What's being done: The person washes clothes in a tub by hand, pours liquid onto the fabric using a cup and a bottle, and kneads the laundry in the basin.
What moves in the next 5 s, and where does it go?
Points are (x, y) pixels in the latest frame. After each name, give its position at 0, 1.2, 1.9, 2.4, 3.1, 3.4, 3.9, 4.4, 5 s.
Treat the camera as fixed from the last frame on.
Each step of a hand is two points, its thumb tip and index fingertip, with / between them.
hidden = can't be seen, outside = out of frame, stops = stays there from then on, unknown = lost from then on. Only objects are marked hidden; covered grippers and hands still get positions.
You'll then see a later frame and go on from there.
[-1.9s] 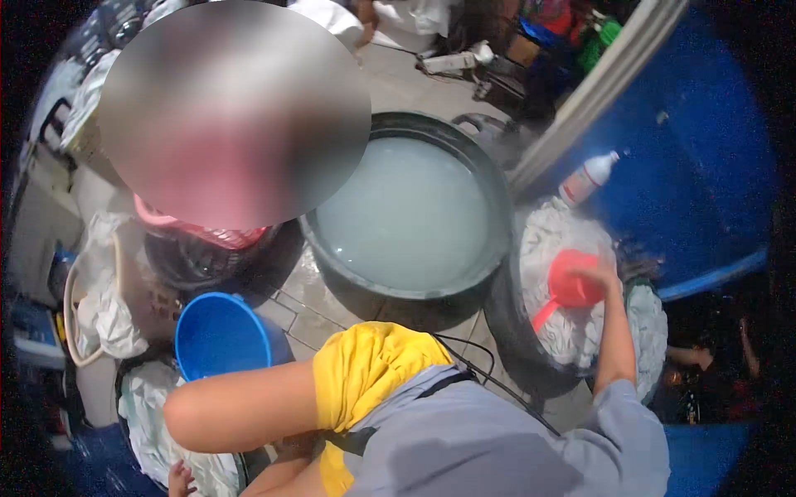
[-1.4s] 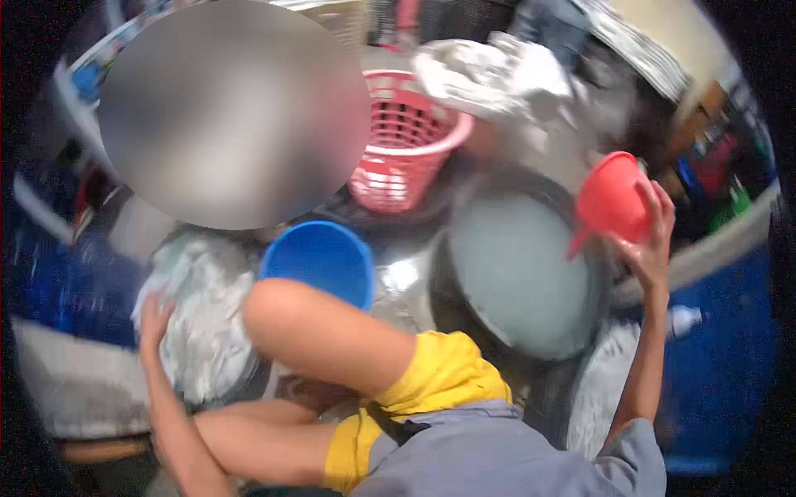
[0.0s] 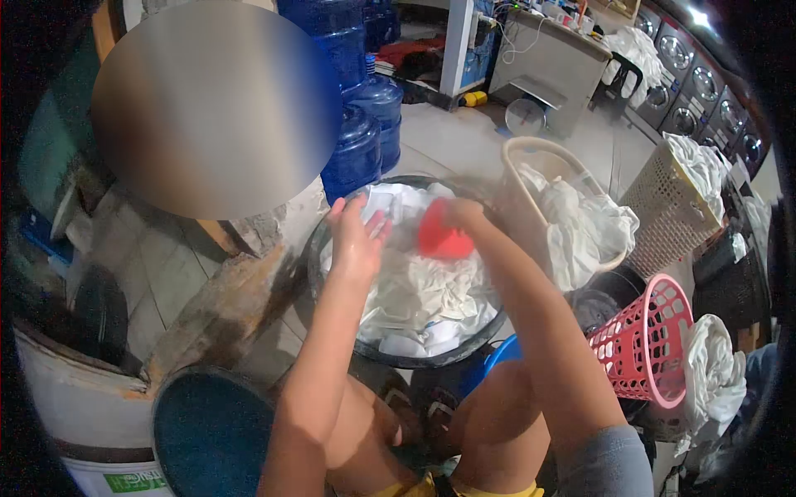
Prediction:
red plastic water dipper: (444, 232) (436, 244) (446, 229) (545, 248) (592, 387) (584, 380) (423, 312) (383, 312) (383, 310)
left hand: (364, 195)/(347, 198) (355, 201)/(355, 197) (405, 200)/(399, 201) (370, 197)/(365, 200) (378, 202)/(375, 202) (372, 207)/(369, 205) (368, 200)/(366, 201) (349, 206)/(347, 204) (349, 197)/(351, 189)
right hand: (442, 229)/(449, 226) (434, 246)/(443, 239) (456, 240)/(463, 255) (574, 295)/(569, 314) (589, 427)/(596, 426) (585, 423)/(593, 409) (458, 336)/(472, 327) (378, 311)/(377, 302) (398, 320)/(384, 312)

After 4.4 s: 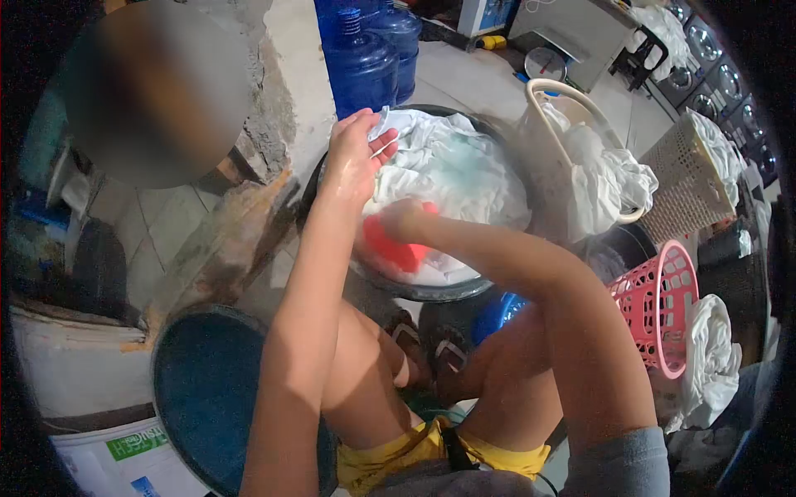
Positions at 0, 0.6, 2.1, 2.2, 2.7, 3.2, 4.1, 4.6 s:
red plastic water dipper: (397, 240) (395, 238) (404, 231) (409, 224) (491, 222) (599, 311) (617, 335) (615, 331)
left hand: (376, 113)/(371, 113) (383, 94)/(382, 92) (407, 111)/(400, 107) (407, 109)/(400, 106) (415, 106)/(409, 106) (383, 110)/(382, 107) (405, 108)/(403, 106) (383, 109)/(382, 108)
right hand: (393, 237)/(391, 228) (412, 249)/(397, 240) (433, 229)/(442, 234) (438, 224)/(449, 233) (517, 241)/(523, 266) (602, 346)/(606, 353) (611, 369)/(623, 376) (610, 366)/(623, 371)

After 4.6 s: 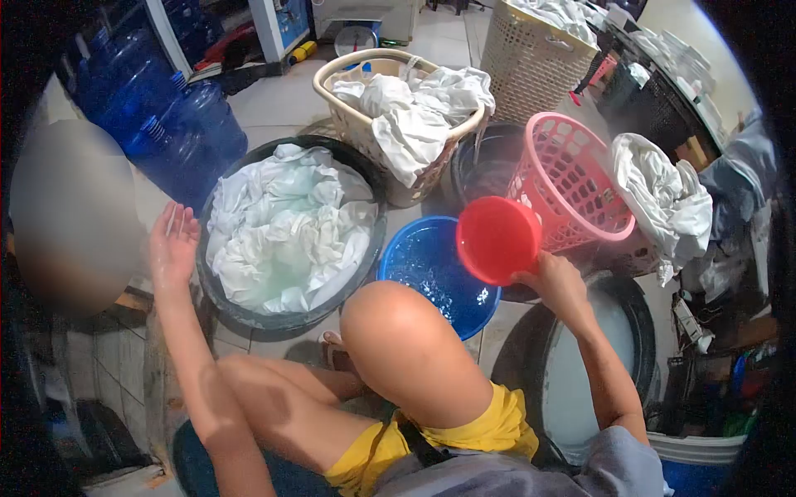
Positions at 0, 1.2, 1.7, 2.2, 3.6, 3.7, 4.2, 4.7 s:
red plastic water dipper: (499, 241) (294, 257) (311, 255) (303, 248) (142, 337) stops
left hand: (169, 207)/(175, 203) (165, 212)/(171, 204) (162, 210)/(169, 199) (165, 210)/(171, 202) (81, 288)/(60, 293) (81, 288)/(61, 294) (88, 267)/(71, 266) (257, 258)/(249, 223)
right hand: (516, 277)/(539, 272) (290, 257)/(298, 253) (300, 263)/(303, 261) (307, 246)/(322, 249) (145, 340)/(157, 341) (151, 339)/(163, 339) (184, 302)/(194, 294) (373, 115)/(373, 84)

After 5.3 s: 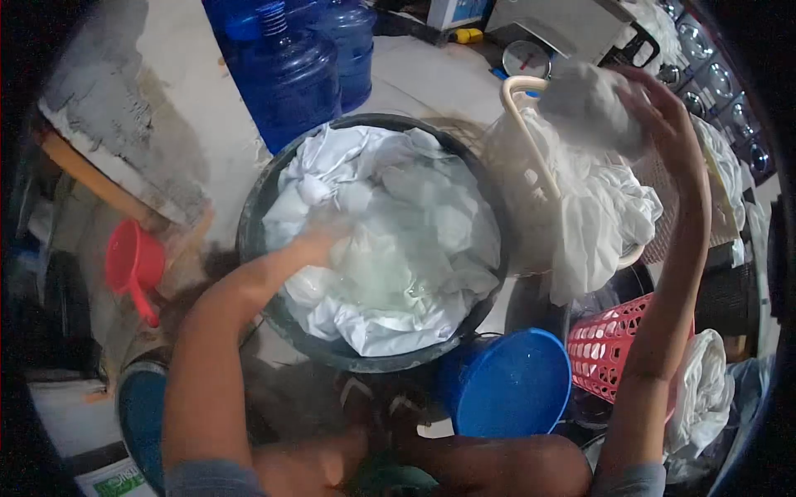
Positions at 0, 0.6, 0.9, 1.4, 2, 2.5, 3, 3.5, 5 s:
small off-white cloth: (595, 109) (366, 227) (354, 247) (387, 240) (359, 267) (363, 264) (362, 264) (382, 234) (386, 258)
left hand: (335, 270)/(355, 228) (340, 236)/(335, 211) (313, 245)/(320, 235) (321, 238)/(322, 225) (283, 263)/(277, 225) (341, 283)/(345, 262) (334, 280)/(340, 258) (339, 283)/(337, 263) (352, 256)/(362, 234)
right hand: (623, 91)/(609, 75) (409, 195)/(406, 177) (402, 206)/(406, 211) (439, 181)/(427, 191) (444, 273)/(435, 237) (389, 287)/(369, 270) (395, 286)/(397, 280) (444, 195)/(442, 199) (406, 261)/(401, 253)

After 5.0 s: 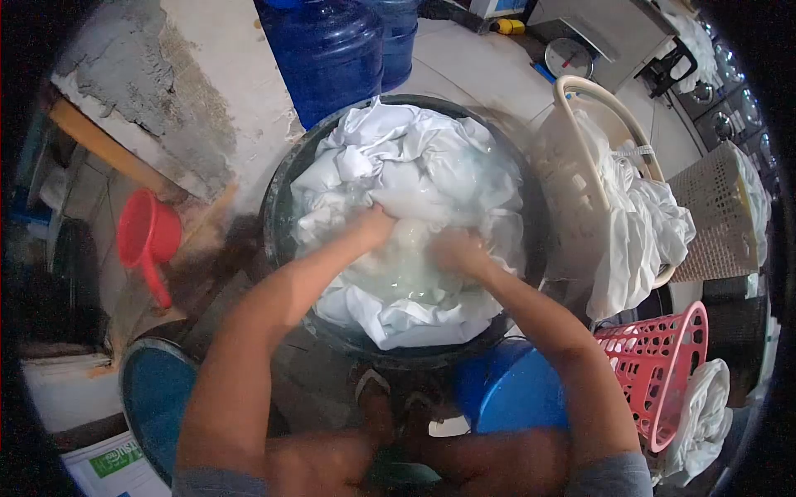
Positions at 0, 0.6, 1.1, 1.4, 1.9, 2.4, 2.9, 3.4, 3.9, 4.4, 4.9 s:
small off-white cloth: (417, 248) (411, 240) (432, 207) (439, 182) (402, 255) (411, 248) (409, 262) (385, 273) (411, 272) (449, 282) (442, 275)
large white sheet: (637, 236) (637, 236) (637, 236) (637, 236) (637, 236) (637, 236) (637, 236) (637, 236) (637, 236) (637, 236) (654, 228)
left hand: (381, 243)/(393, 220) (378, 250)/(391, 220) (334, 224)/(335, 207) (319, 131)/(331, 130) (354, 294)/(368, 259) (385, 309)/(386, 276) (383, 292)/(384, 275) (356, 295)/(363, 272) (376, 258)/(394, 226) (356, 218)/(365, 211) (369, 284)/(369, 237)
right hand: (437, 253)/(432, 244) (445, 238)/(446, 226) (563, 155)/(568, 147) (616, 145)/(619, 144) (478, 278)/(465, 252) (443, 289)/(442, 285) (443, 294)/(442, 287) (407, 304)/(397, 286) (410, 298)/(405, 282) (464, 324)/(463, 312) (620, 247)/(635, 234)

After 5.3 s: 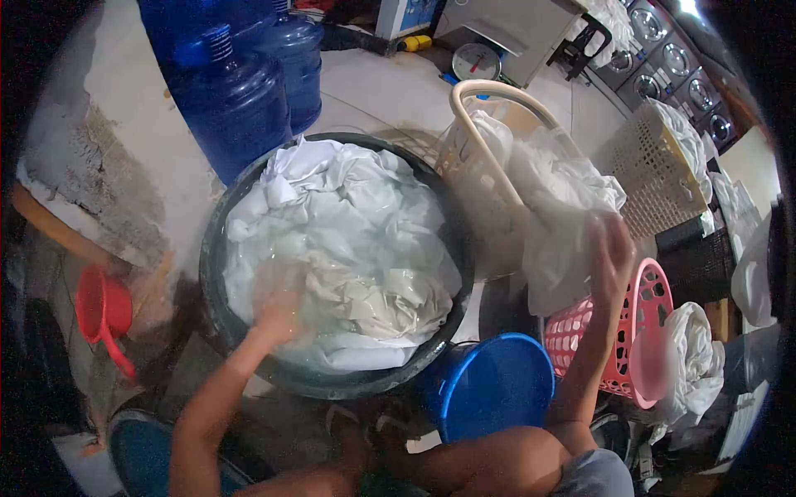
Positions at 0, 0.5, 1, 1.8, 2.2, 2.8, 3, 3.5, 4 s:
large white sheet: (566, 217) (560, 217) (556, 198) (552, 219) (693, 163) (659, 169) (716, 148) (524, 269) (432, 266)
left hand: (307, 319)/(303, 278) (278, 292)/(280, 269) (288, 256)/(298, 243) (305, 309)/(305, 286) (534, 109)/(434, 101) (528, 48)/(542, 47) outside (228, 206)/(243, 208) (328, 269)/(317, 242)
right hand: (597, 216)/(589, 214) (562, 186)/(562, 177) (636, 204)/(636, 196) (598, 184)/(603, 162) unknown

